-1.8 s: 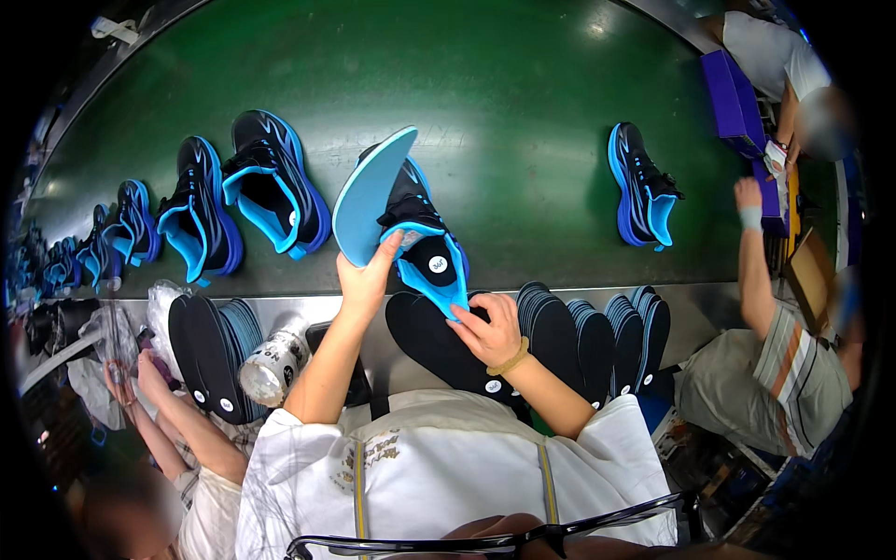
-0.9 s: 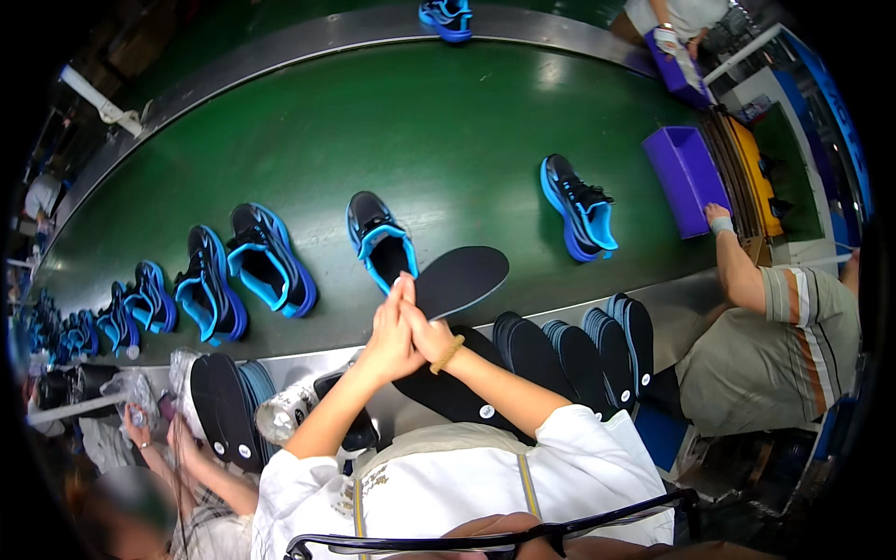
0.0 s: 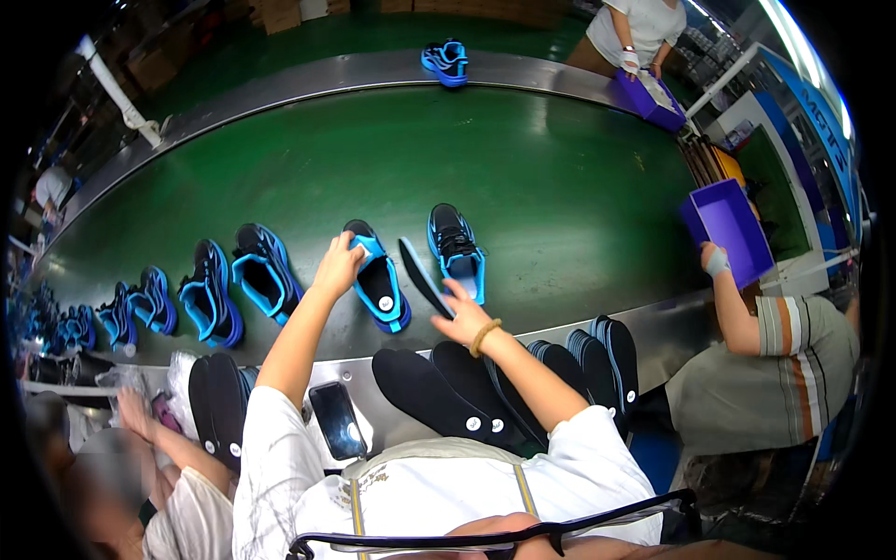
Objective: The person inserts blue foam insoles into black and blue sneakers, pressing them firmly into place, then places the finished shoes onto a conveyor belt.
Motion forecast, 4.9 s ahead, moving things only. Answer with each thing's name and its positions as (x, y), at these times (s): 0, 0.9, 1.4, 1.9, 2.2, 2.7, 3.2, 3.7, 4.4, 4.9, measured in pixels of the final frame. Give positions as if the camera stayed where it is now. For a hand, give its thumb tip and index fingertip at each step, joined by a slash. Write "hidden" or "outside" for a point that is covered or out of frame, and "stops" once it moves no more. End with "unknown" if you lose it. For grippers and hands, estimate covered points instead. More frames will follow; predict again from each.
black and blue sneaker: (377, 277) (358, 268) stops
black and blue sneaker: (456, 253) (448, 260) (436, 270) (431, 267) (433, 269) (431, 267) (429, 269) (430, 269) (423, 269) (422, 263)
blue foam insole with black top: (424, 279) (496, 343) (526, 329) (439, 268) (444, 274) (442, 272) (440, 275) hidden hidden hidden
left hand: (361, 260)/(360, 254) (447, 241)/(439, 222) (425, 243)/(421, 248) (425, 247)/(422, 247) (426, 242)/(416, 234) (426, 250)/(423, 254) (419, 251)/(416, 251) (422, 251)/(416, 248) (432, 259)/(422, 246) (457, 284)/(462, 277)
right hand: (434, 321)/(438, 295) (491, 372)/(508, 351) (531, 327)/(528, 336) (436, 286)/(444, 280) (457, 300)/(464, 286) (449, 291)/(452, 290) (444, 285)/(446, 281) (432, 285)/(430, 279) (416, 287)/(411, 275) (456, 317)/(466, 268)

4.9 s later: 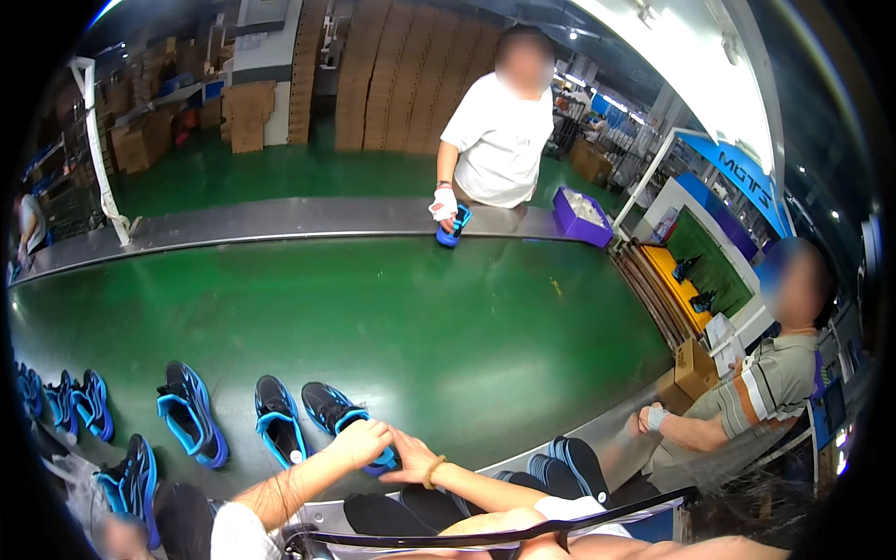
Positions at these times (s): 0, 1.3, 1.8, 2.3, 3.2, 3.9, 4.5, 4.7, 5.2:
black and blue sneaker: (344, 421) (330, 422) (342, 419) (379, 416) (415, 421) (412, 424) (402, 422) (401, 420) (393, 423)
blue foam insole with black top: hidden (347, 443) (366, 433) (402, 430) (450, 441) (416, 471) (451, 460) (545, 345) (443, 452)
left hand: (379, 443)/(384, 435) (337, 440)/(339, 432) (358, 439)/(364, 423) (412, 436)/(399, 431) (454, 439)/(441, 427) (397, 451)/(401, 457) (412, 425)/(381, 396) (408, 411)/(387, 388) (388, 413)/(373, 398)
right hand: (383, 474)/(390, 425) (353, 469)/(357, 426) (367, 458)/(380, 420) (400, 448)/(414, 420) (465, 430)/(459, 409) (447, 490)/(451, 462) (462, 477)/(455, 471) (554, 361)/(548, 353) (445, 478)/(458, 457)

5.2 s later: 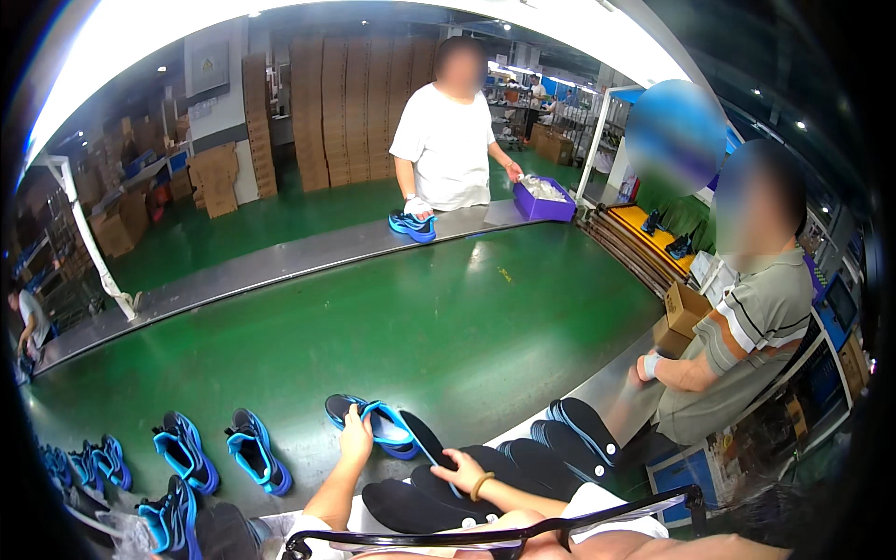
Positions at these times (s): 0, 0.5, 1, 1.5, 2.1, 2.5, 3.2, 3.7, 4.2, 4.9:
black and blue sneaker: (375, 426) (371, 426) (366, 428) (367, 423) (409, 425) (402, 425) (395, 427) (387, 429) (401, 423) (402, 424)
blue foam insole with black top: (428, 447) (440, 426) (442, 311) (381, 455) (491, 364) (656, 321) (444, 439) (543, 286) (448, 413) (423, 432)
left hand: (368, 416)/(353, 405) (361, 418)/(347, 406) (356, 417)/(343, 406) (360, 413)/(341, 405) (400, 414)/(390, 405) (389, 415)/(375, 406) (383, 410)/(376, 410) (370, 411)/(361, 408) (388, 407)/(379, 405) (393, 407)/(385, 405)
right hand: (434, 471)/(446, 449) (458, 442)/(451, 444) (459, 315)/(451, 315) (396, 457)/(393, 462) (516, 363)/(504, 374) (659, 321)/(647, 319) (450, 436)/(447, 436) (552, 301)/(532, 303) (457, 416)/(458, 414) (432, 429)/(434, 424)

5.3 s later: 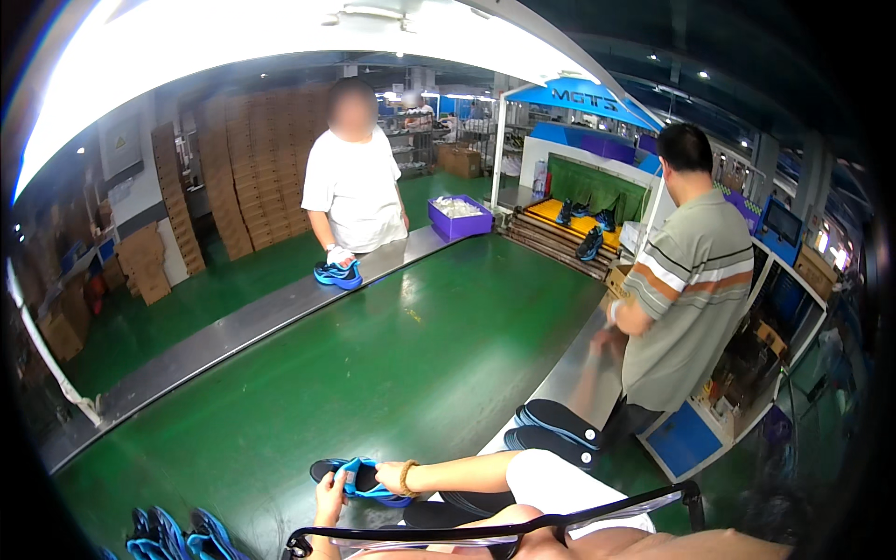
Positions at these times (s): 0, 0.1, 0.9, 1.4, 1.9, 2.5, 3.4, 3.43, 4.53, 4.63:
blue foam insole with black top: (367, 479) (358, 481) (351, 480) (345, 483) hidden hidden hidden hidden hidden hidden
left hand: (343, 473)/(345, 483) (337, 476)/(340, 486) (328, 469)/(334, 475) (322, 477)/(324, 480) (345, 469)/(338, 469) (362, 480)/(345, 473) (365, 482)/(346, 475) (364, 482)/(345, 474) (360, 488)/(357, 480) (368, 494)/(364, 491)
right hand: (384, 487)/(383, 483) (367, 483)/(369, 480) (366, 498)/(365, 494) (343, 496)/(340, 491) (355, 491)/(351, 488) (352, 505)/(348, 503) (355, 508)/(349, 506) (354, 508)/(348, 506) (378, 502)/(376, 496) (390, 506)/(390, 497)

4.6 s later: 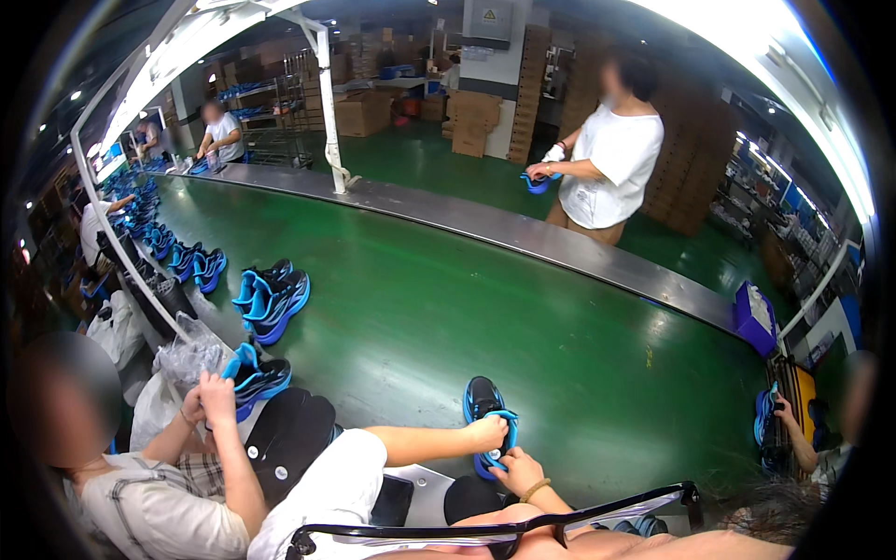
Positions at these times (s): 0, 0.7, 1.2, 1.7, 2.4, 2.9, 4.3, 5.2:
black and blue sneaker: (489, 424) (480, 420) (471, 418) (472, 415) (524, 421) (533, 423) (521, 441) (510, 436)
left hand: (492, 443)/(491, 438) (487, 438)/(487, 435) (478, 443)/(478, 440) (493, 452)/(492, 447) (541, 426)/(538, 409) (548, 442)/(552, 424) (523, 440)/(531, 417) (510, 415)/(509, 411)
right hand: (493, 468)/(501, 463) (493, 466)/(501, 463) (483, 463)/(493, 459) (481, 462)/(490, 457) (532, 456)/(539, 457) (531, 454)/(529, 447) (534, 477)/(540, 473) (529, 477)/(542, 457)

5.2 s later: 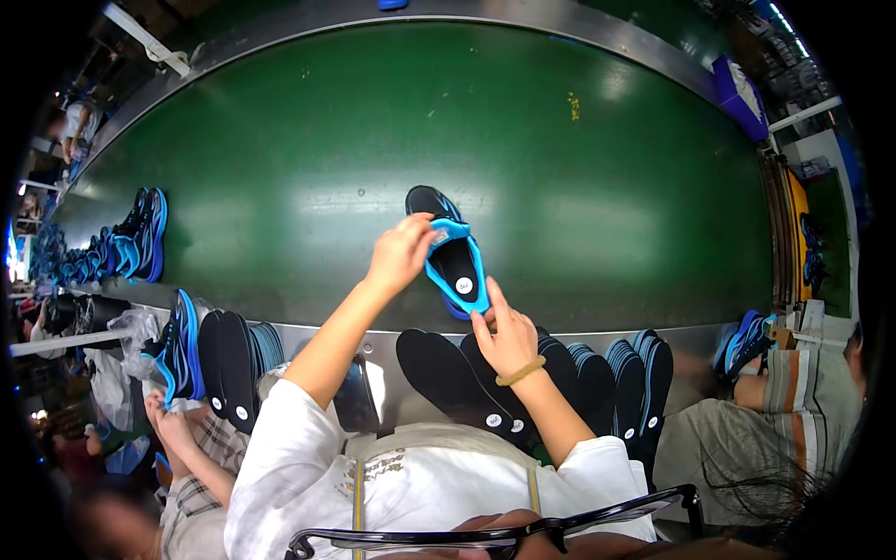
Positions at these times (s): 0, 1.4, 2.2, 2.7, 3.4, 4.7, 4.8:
black and blue sneaker: (448, 252) (433, 193) stops
blue foam insole with black top: (456, 269) (437, 193) stops
stack of black-topped insoles: (442, 377) (442, 377) (442, 377) (442, 377) (451, 358) (459, 350) (459, 351)
left hand: (432, 234)/(429, 229) (346, 230)/(345, 222) (299, 340)/(296, 335) (299, 341)/(294, 329) (477, 399)/(476, 388) (459, 357)/(454, 350) (450, 344)/(435, 333)
right hand: (479, 316)/(489, 286) (474, 381)/(484, 354) (465, 388)/(471, 366) (474, 385)/(478, 362) (474, 382)/(485, 345) (477, 389)/(493, 348) (474, 391)/(492, 349)

